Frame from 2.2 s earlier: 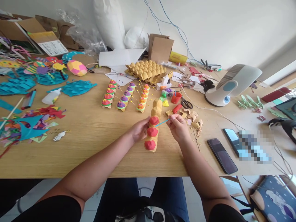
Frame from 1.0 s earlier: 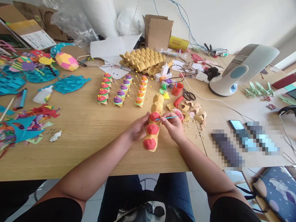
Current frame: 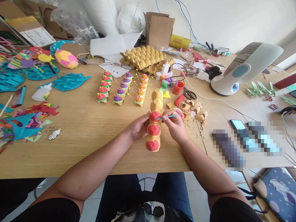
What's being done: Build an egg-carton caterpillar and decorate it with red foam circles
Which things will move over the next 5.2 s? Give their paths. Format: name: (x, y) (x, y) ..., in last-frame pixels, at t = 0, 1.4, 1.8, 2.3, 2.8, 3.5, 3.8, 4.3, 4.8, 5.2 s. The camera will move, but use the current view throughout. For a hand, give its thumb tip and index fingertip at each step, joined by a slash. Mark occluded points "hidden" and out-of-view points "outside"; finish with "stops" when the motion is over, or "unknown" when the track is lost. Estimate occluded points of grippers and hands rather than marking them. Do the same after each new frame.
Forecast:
left hand: (152, 111)/(157, 114) (153, 112)/(158, 116) (153, 112)/(158, 116) (152, 111)/(158, 115) (152, 112)/(158, 116) (152, 112)/(156, 115) (153, 112)/(157, 115) (154, 113)/(158, 117) (157, 115)/(159, 119) (155, 115)/(157, 120)

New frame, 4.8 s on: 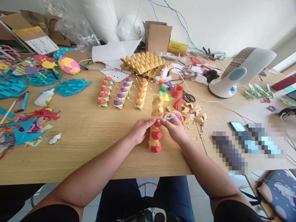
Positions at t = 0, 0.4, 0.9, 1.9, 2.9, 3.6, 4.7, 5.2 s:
right hand: (161, 119)/(164, 120) (164, 118)/(166, 119) (166, 117)/(167, 118) (162, 120)/(165, 122) (161, 120)/(165, 122) (158, 124)/(163, 126) unknown

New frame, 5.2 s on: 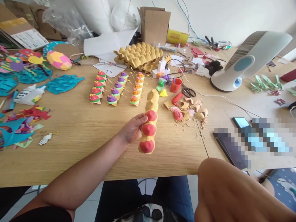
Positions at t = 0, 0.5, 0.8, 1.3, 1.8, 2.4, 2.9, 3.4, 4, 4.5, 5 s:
thin blue sculpting tool: hidden (176, 126) (169, 120) (167, 122) (166, 122) (167, 123) (166, 125) (166, 122) (166, 121) (166, 121) (172, 114)
right hand: (217, 153)/(218, 159) (168, 135)/(172, 132) (157, 120)/(161, 122) (155, 121)/(158, 122) (155, 121)/(158, 122) (155, 122)/(159, 123) (155, 122)/(160, 124) (154, 122)/(159, 123) (155, 122)/(160, 124) (155, 122)/(160, 123) (169, 111)/(171, 114)

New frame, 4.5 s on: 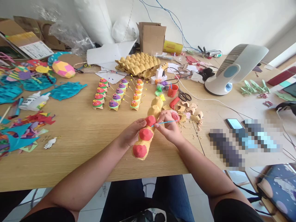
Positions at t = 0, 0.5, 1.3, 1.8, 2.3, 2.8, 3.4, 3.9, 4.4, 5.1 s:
yellow egg-carton strip with red caps: (149, 125) (150, 126) (145, 130) (142, 136) (136, 136) stops
thin blue sculpting tool: (165, 122) (169, 116) (165, 118) (162, 120) (180, 109) (166, 117) (162, 123) (162, 123) hidden hidden
small plastic bag of red clay: (176, 116) (176, 116) (176, 116) (176, 116) (176, 116) (176, 116) (176, 116) (171, 112) (152, 124) (151, 123)
left hand: (148, 122)/(153, 123) (149, 121)/(151, 121) (146, 115)/(146, 123) (145, 116)/(142, 126) (145, 120)/(153, 113) (145, 121)/(154, 116) (145, 121)/(154, 116) (146, 120)/(152, 113) (149, 118)/(151, 120) (148, 118)/(149, 124)
right hand: (155, 124)/(159, 125) (166, 114)/(169, 116) (160, 116)/(163, 118) (155, 121)/(159, 121) (173, 106)/(177, 108) (165, 115)/(162, 113) (170, 113)/(168, 108) (168, 111)/(170, 104) (150, 126)/(151, 114) (149, 127)/(150, 113)

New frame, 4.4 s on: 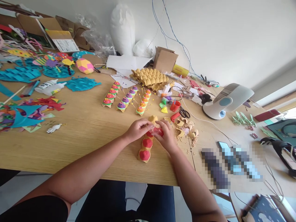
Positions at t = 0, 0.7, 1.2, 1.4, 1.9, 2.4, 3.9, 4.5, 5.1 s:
small plastic bag of red clay: (157, 131) (157, 129) (156, 130) (157, 130) (159, 126) (158, 125) (159, 129) (159, 130) (159, 132)
left hand: (153, 125)/(153, 127) (152, 125)/(151, 130) (153, 127)/(152, 132) (153, 129)/(152, 132) (154, 130)/(154, 132) (153, 131)/(156, 132) (154, 128)/(156, 127) (155, 129)/(157, 127) (156, 132)/(157, 130)
right hand: (152, 133)/(155, 122) (151, 134)/(154, 121) (151, 134)/(154, 121) (151, 134)/(153, 122) (152, 132)/(158, 134) (156, 130)/(156, 133) (159, 128)/(159, 128) (156, 131)/(157, 129) (156, 133)/(158, 134)

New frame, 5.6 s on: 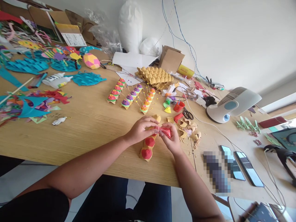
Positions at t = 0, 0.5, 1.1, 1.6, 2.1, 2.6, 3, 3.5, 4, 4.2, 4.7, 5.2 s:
small plastic bag of red clay: (165, 131) (163, 132) (170, 125) (166, 125) (164, 126) (163, 126) (165, 126) (162, 128) (162, 128) (162, 128) (164, 130) (165, 132)
small lump of red clay: hidden hidden (145, 111) (157, 116) (157, 117) (156, 118) (153, 115) (153, 115) (154, 115) (153, 116) (153, 114) (156, 118)
left hand: (159, 131)/(160, 128) (158, 131)/(160, 130) (146, 112)/(147, 112) (155, 129)/(158, 114) (157, 131)/(159, 115) (155, 127)/(158, 117) (156, 127)/(156, 113) (156, 127)/(155, 113) (156, 128)/(155, 114) (156, 128)/(155, 115) (157, 128)/(155, 113) (158, 131)/(158, 118)
right hand: (160, 132)/(162, 127) (160, 131)/(160, 129) (174, 123)/(171, 123) (166, 126)/(166, 123) (162, 129)/(163, 123) (160, 130)/(163, 123) (161, 129)/(164, 123) (159, 130)/(161, 122) (159, 130)/(163, 122) (158, 131)/(162, 123) (159, 132)/(163, 121) (161, 129)/(159, 130)

